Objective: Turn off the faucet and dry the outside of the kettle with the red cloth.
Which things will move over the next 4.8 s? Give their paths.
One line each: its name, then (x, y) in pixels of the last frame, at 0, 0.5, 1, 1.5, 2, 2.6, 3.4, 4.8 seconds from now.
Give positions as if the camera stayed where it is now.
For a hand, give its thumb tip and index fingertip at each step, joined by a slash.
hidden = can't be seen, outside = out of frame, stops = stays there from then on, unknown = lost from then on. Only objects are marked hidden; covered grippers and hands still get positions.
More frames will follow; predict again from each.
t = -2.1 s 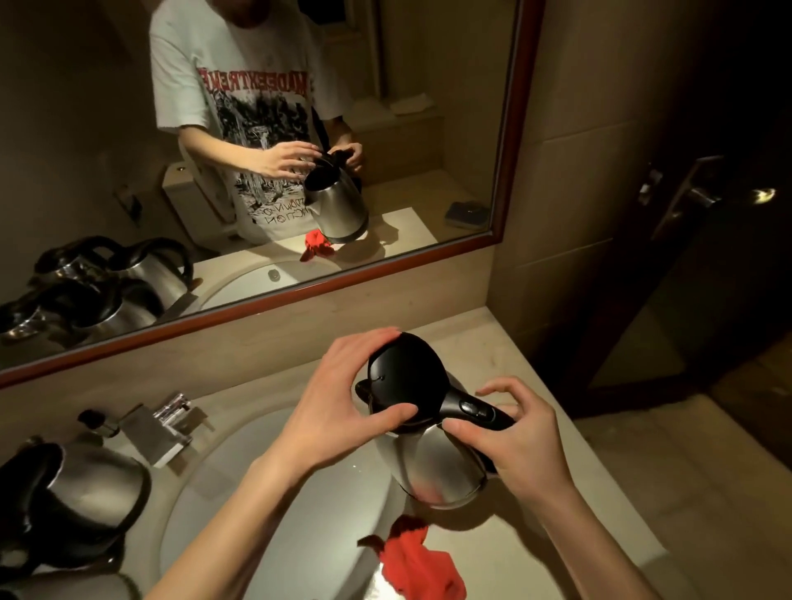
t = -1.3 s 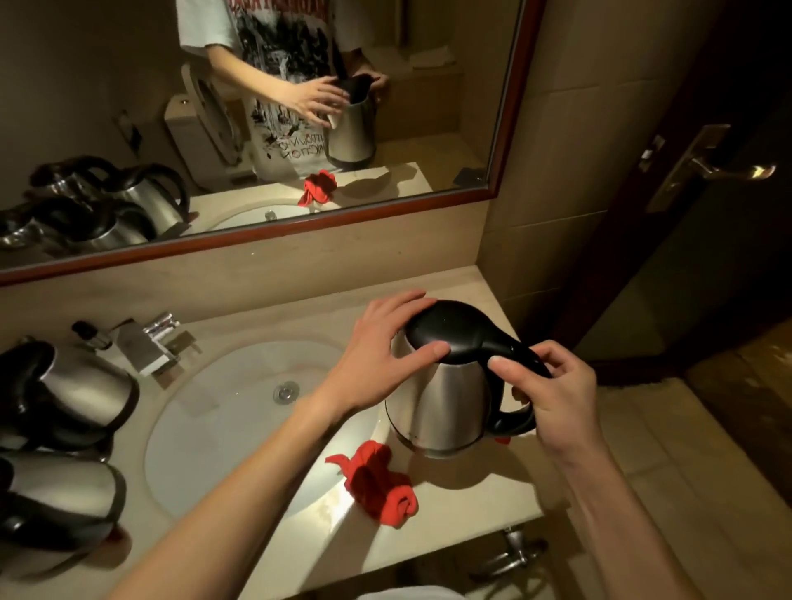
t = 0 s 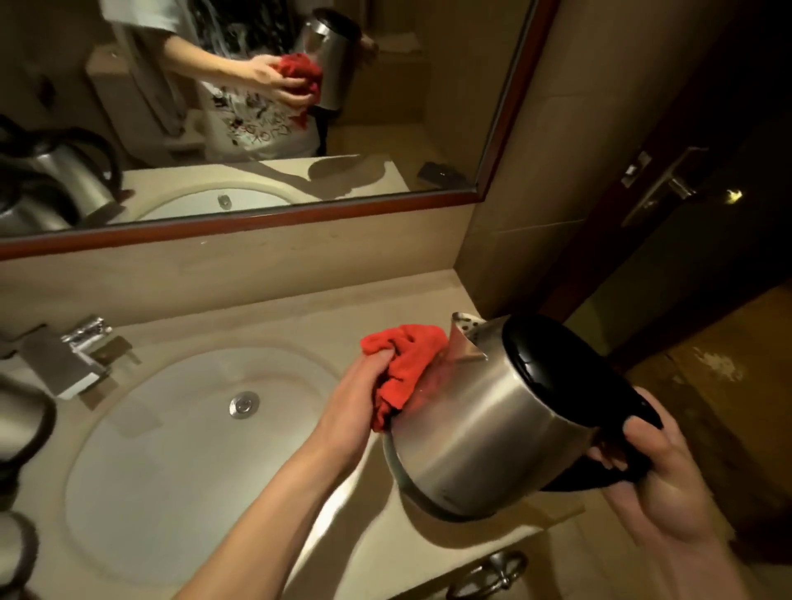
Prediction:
steel kettle with black lid and handle: (501, 414) (485, 370) (456, 360) (442, 328) (476, 303) (481, 326) (456, 285) (448, 284)
red cloth: (402, 365) (468, 413) (424, 294) (428, 361) (434, 389) (410, 337) (398, 356) (398, 356)
left hand: (407, 346)/(422, 343) (506, 440)/(478, 367) (436, 297)/(427, 266) (483, 368)/(477, 348) (430, 375)/(447, 352) (464, 335)/(444, 294) (463, 303)/(436, 261) (386, 319)/(360, 297)
right hand: (617, 423)/(614, 419) (550, 399)/(570, 390) (502, 365)/(524, 366) (501, 347)/(514, 350) (555, 293)/(556, 311) (539, 310)/(551, 317) (488, 274)/(503, 262) (414, 352)/(431, 338)

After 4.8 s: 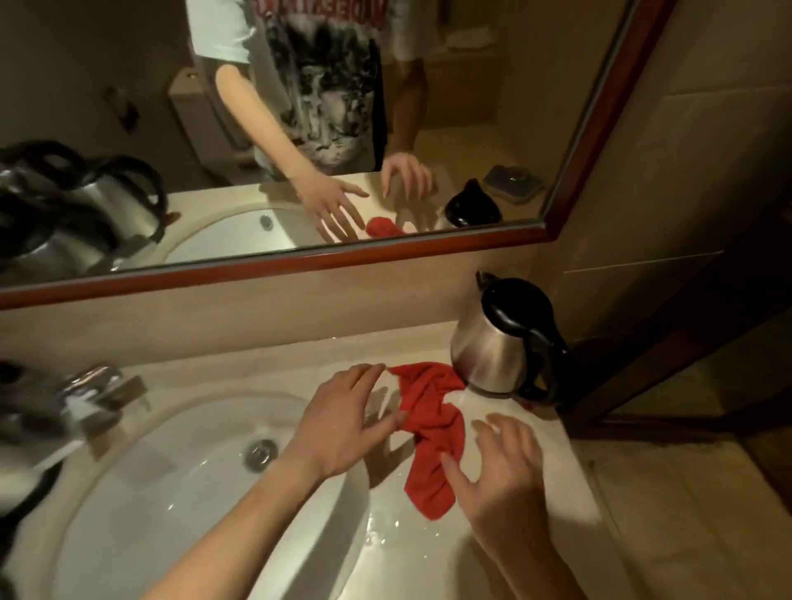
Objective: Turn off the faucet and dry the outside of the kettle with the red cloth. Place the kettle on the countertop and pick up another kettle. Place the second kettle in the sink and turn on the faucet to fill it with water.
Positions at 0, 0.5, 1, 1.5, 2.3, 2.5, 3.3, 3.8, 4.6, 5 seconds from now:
steel kettle with black lid and handle: hidden outside outside outside outside (51, 581) (134, 492) (119, 507) (127, 501) (124, 501)
chrome faucet handle: (89, 382) (89, 382) (89, 382) (89, 382) (89, 382) (89, 382) (89, 382) (92, 383) (105, 375) (106, 375)
left hand: (405, 411)/(381, 363) outside/(14, 538) outside outside outside (13, 567)/outside (88, 385)/(101, 352) (106, 388)/(115, 381) (115, 370)/(120, 368) (115, 369)/(121, 367)
right hand: (443, 452)/(470, 428) (130, 567)/(187, 488) outside outside outside (38, 581)/outside (119, 485)/(163, 462) (104, 511)/(145, 478) (118, 500)/(151, 459) (110, 500)/(148, 457)

